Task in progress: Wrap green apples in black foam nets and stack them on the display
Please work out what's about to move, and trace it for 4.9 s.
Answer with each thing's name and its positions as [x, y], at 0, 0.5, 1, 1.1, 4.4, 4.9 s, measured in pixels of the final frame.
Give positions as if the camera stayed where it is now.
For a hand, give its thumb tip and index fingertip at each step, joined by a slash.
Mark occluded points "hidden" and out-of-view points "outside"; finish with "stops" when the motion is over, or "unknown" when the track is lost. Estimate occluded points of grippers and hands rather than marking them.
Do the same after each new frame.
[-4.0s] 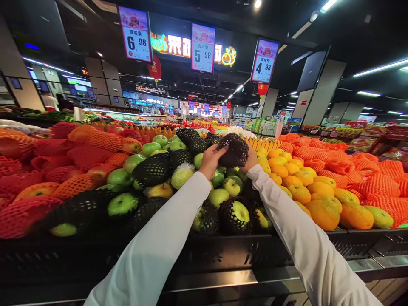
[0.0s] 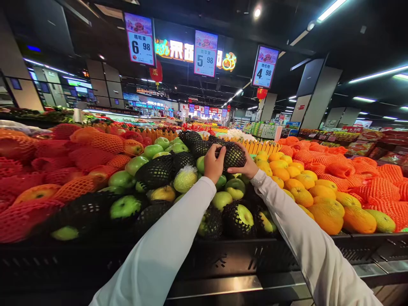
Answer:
green apple in black foam net: [233, 156] [234, 158] [240, 156] [239, 158] [219, 145] [219, 145]
left hand: [224, 147]/[224, 150] [224, 148]/[222, 156] [224, 162]/[227, 152] [226, 165]/[229, 149] unknown
right hand: [229, 170]/[232, 143] [232, 168]/[229, 146] [232, 155]/[243, 149] [231, 158]/[242, 151] [232, 160]/[234, 162] [235, 155]/[233, 150]

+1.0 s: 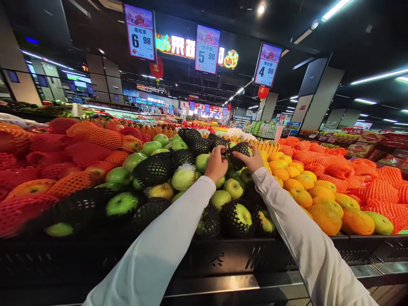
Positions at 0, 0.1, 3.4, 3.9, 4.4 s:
green apple in black foam net: [240, 155] [239, 157] [219, 142] stops
right hand: [232, 154]/[243, 148] [231, 157]/[242, 150] [232, 159]/[234, 161] [235, 154]/[233, 149] unknown

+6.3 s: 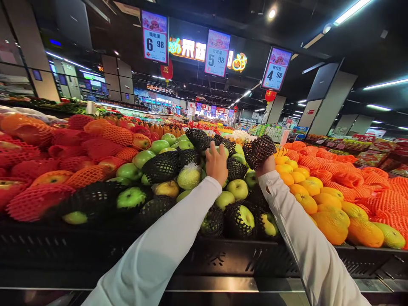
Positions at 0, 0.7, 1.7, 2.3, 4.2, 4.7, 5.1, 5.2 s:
black foam net: [259, 150] [255, 146] hidden [242, 184] [246, 172] [240, 159] stops
green apple: hidden [232, 151] [234, 148] [232, 151] [248, 170] [239, 159] stops
left hand: [221, 164]/[222, 147] [237, 160]/[229, 144] [236, 141]/[228, 139] [234, 147]/[228, 142] [247, 153]/[256, 160] [230, 143]/[232, 151] [239, 150]/[234, 152] [233, 145]/[232, 149]

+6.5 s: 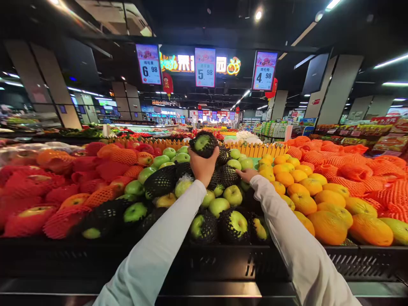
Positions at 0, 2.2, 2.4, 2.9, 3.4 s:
black foam net: [204, 144] [195, 152] stops
green apple: [203, 144] [195, 152] stops

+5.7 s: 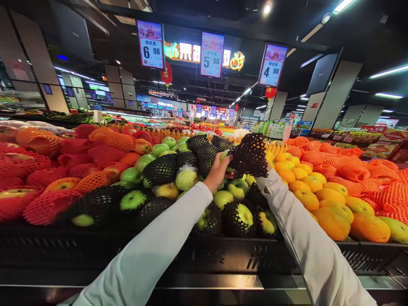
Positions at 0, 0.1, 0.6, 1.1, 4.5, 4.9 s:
black foam net: [249, 156] [244, 153] [241, 154] [239, 155] [234, 154] [236, 156]
green apple: [225, 160] [223, 158] [226, 158] [230, 158] [232, 155] [234, 156]

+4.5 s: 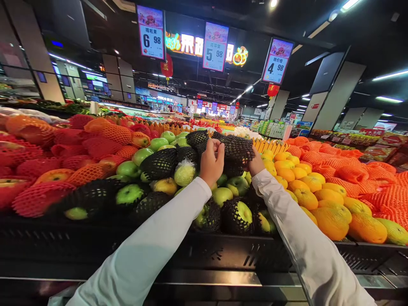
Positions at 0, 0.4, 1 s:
left hand: [223, 145]/[221, 148] [230, 160]/[232, 137] [234, 164]/[222, 140]

